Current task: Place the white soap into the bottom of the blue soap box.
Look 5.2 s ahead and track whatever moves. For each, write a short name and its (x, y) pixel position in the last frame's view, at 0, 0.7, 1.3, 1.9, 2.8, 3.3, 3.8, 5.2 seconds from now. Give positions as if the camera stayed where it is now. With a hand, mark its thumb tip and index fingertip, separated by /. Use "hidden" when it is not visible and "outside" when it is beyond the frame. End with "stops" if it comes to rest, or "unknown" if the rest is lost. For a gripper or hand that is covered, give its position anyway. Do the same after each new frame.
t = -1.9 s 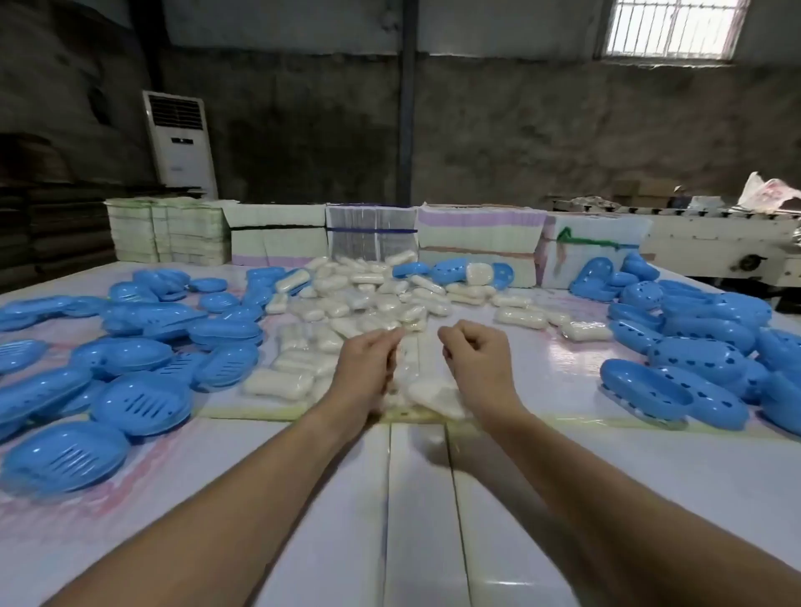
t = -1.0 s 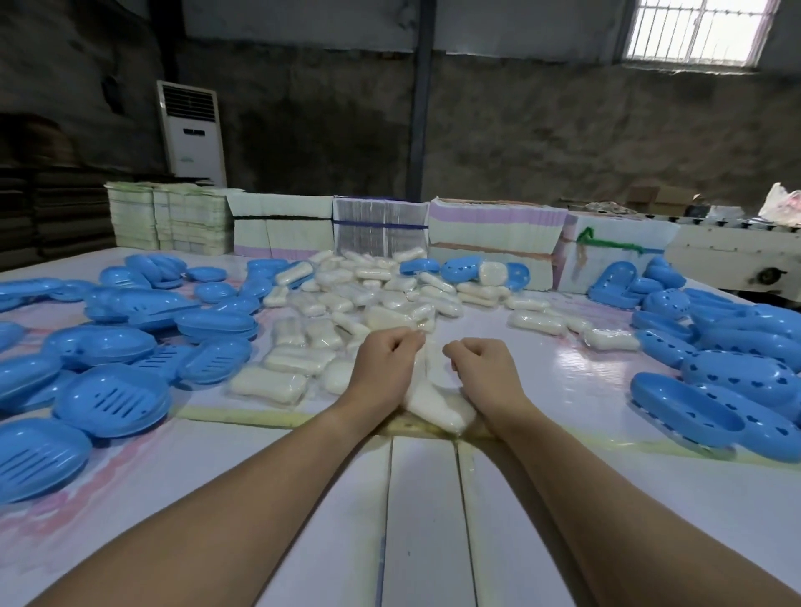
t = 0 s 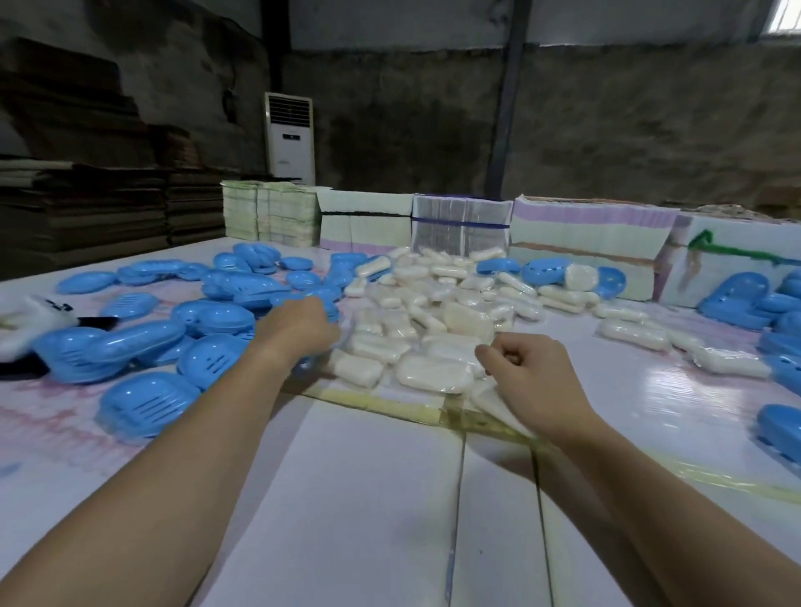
blue slotted soap box bottom: (304, 359) (438, 328) (516, 442) (555, 417) (537, 409) (551, 415) (566, 408) (563, 405)
white wrapped soap bar: (498, 407) (498, 407) (512, 397) (565, 384) (550, 391) (544, 389) (555, 386) (548, 389)
left hand: (329, 327)/(318, 333) (440, 349)/(437, 347) (505, 464)/(496, 456) (546, 431)/(538, 437) (534, 432)/(532, 354) (539, 417)/(534, 361) (552, 415)/(532, 360) (551, 409)/(527, 362)
right hand: (483, 350)/(503, 377) (525, 335)/(535, 361) (520, 403)/(512, 383) (569, 403)/(571, 372) (559, 405)/(553, 376) (547, 409)/(540, 375) (586, 396)/(570, 376) (586, 408)/(572, 383)

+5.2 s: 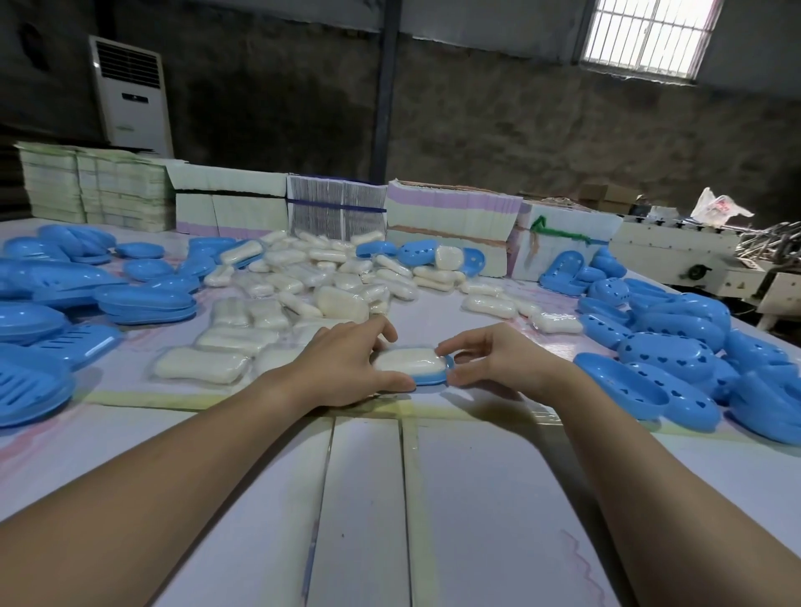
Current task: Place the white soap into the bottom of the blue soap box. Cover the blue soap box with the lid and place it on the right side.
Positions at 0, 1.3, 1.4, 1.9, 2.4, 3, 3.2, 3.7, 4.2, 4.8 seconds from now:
blue slotted soap box bottom: (423, 375) (418, 376) (419, 378) (421, 381) (425, 379) (408, 383) (405, 382) stops
white wrapped soap bar: (409, 362) (408, 364) (408, 365) (409, 367) (430, 366) hidden hidden hidden hidden hidden
blue perforated soap box lid: (621, 384) (621, 384) (621, 384) (529, 348) (425, 307) (408, 356) (408, 356) (408, 356) (407, 354) (402, 353)
left hand: (417, 381)/(397, 339) (409, 386)/(396, 346) (409, 386)/(395, 349) (410, 388)/(402, 344) (446, 366)/(417, 272) (405, 379)/(410, 319) (393, 388)/(401, 323) (391, 387)/(397, 319) (390, 382)/(406, 312) (391, 383)/(402, 318)
right hand: (447, 375)/(435, 354) (491, 335)/(487, 326) (534, 354)/(528, 339) (511, 339)/(479, 318) (444, 287)/(464, 271) (412, 366)/(402, 331) (412, 366)/(404, 334) (412, 365)/(408, 333) (407, 361)/(402, 328) (396, 358)/(405, 324)

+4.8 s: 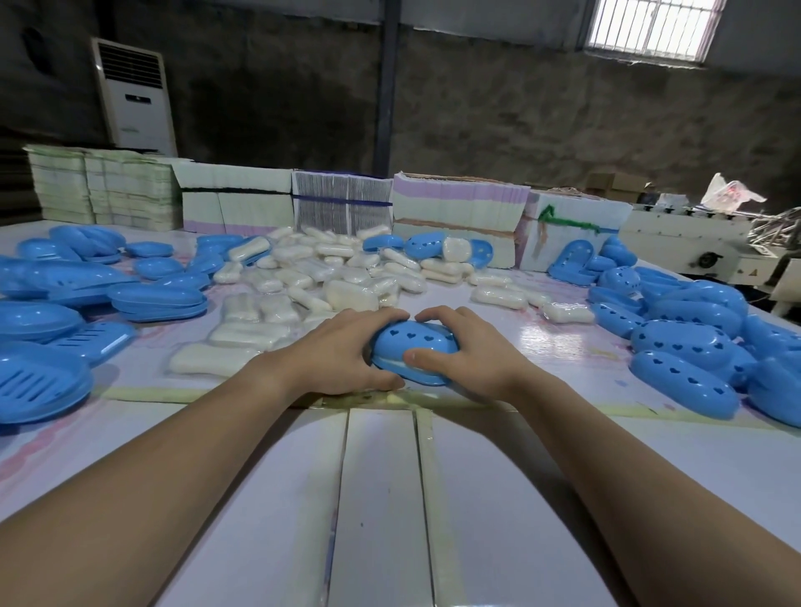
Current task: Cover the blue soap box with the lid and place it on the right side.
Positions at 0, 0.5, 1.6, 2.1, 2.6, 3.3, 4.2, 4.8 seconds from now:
blue slotted soap box bottom: (413, 374) (414, 374) (412, 347) (417, 347) (412, 351) hidden hidden (428, 372)
blue perforated soap box lid: (414, 344) (413, 351) (419, 328) (408, 333) (405, 332) (419, 335) (421, 340) (431, 342)
left hand: (403, 375)/(413, 310) (401, 368)/(408, 314) (425, 356)/(413, 326) (414, 343)/(406, 316) (415, 331)/(420, 283) (432, 337)/(431, 289) (441, 355)/(438, 287) (421, 339)/(414, 309)
right hand: (408, 350)/(416, 316) (414, 381)/(413, 322) (417, 346)/(416, 319) (428, 336)/(430, 297) (426, 330)/(422, 300) (429, 336)/(420, 303) (427, 336)/(416, 304) (444, 333)/(443, 313)

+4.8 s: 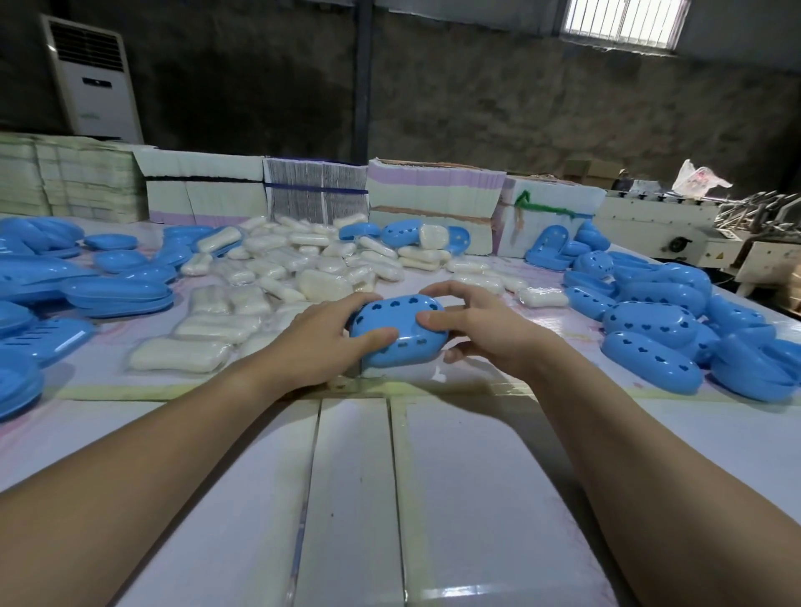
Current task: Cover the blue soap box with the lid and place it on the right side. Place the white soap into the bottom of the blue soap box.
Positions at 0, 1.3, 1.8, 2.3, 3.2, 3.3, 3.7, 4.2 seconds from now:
blue perforated soap box lid: (399, 328) outside outside outside hidden hidden hidden hidden
blue slotted soap box bottom: (118, 292) (118, 292) (118, 292) (118, 292) (118, 292) (122, 291) (136, 290) (392, 351)
left hand: (395, 327)/(388, 297) (396, 354)/(404, 355) unknown
right hand: (418, 319)/(417, 300) outside outside (605, 310)/(599, 305) (322, 342)/(311, 341) (320, 340)/(309, 338) (323, 337)/(312, 335) (406, 280)/(404, 271)

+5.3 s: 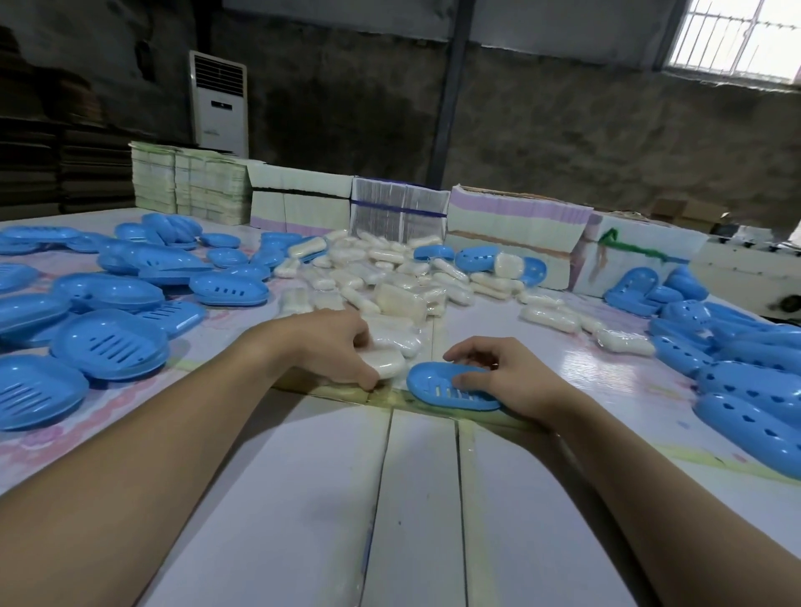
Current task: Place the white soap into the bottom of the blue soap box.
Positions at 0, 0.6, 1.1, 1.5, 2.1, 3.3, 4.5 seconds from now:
blue slotted soap box bottom: (453, 386) (463, 389) (467, 402) (460, 402) (460, 402) (461, 401) (470, 396)
white wrapped soap bar: (376, 363) (414, 321) (465, 377) (463, 384) (460, 383) (464, 382) (476, 380)
blue perforated soap box lid: (751, 432) (751, 432) (751, 432) (751, 432) (751, 432) (751, 432) (622, 374)
left hand: (375, 385)/(368, 352) (421, 335)/(418, 308) (473, 391)/(471, 346) (446, 415)/(447, 374) (439, 411)/(429, 362) (445, 400)/(443, 359) (454, 397)/(454, 370)
right hand: (451, 377)/(445, 361) (460, 381)/(454, 360) (485, 351)/(481, 357) (489, 359)/(481, 365) (500, 400)/(490, 386) (498, 392)/(493, 382) (592, 379)/(598, 360)

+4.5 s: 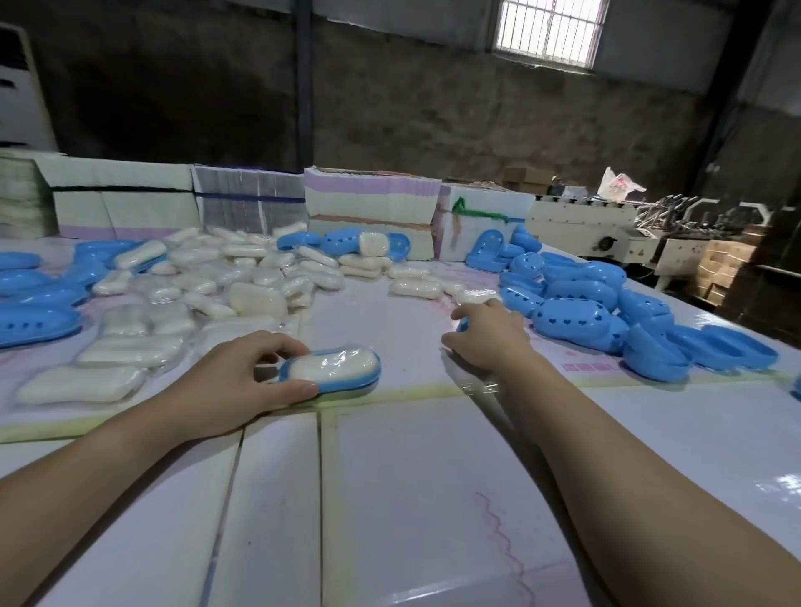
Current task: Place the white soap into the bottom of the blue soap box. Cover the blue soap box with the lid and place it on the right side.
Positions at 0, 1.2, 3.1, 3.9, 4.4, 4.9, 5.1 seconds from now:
blue slotted soap box bottom: (334, 382) (338, 389) (358, 364) hidden hidden hidden hidden
blue perforated soap box lid: (468, 328) (309, 367) (313, 347) hidden hidden outside hidden
left hand: (315, 387)/(313, 360) (318, 387)/(319, 329) (323, 371)/(328, 298) unknown
right hand: (449, 337)/(453, 318) (345, 384)/(320, 356) (344, 354)/(335, 312) unknown

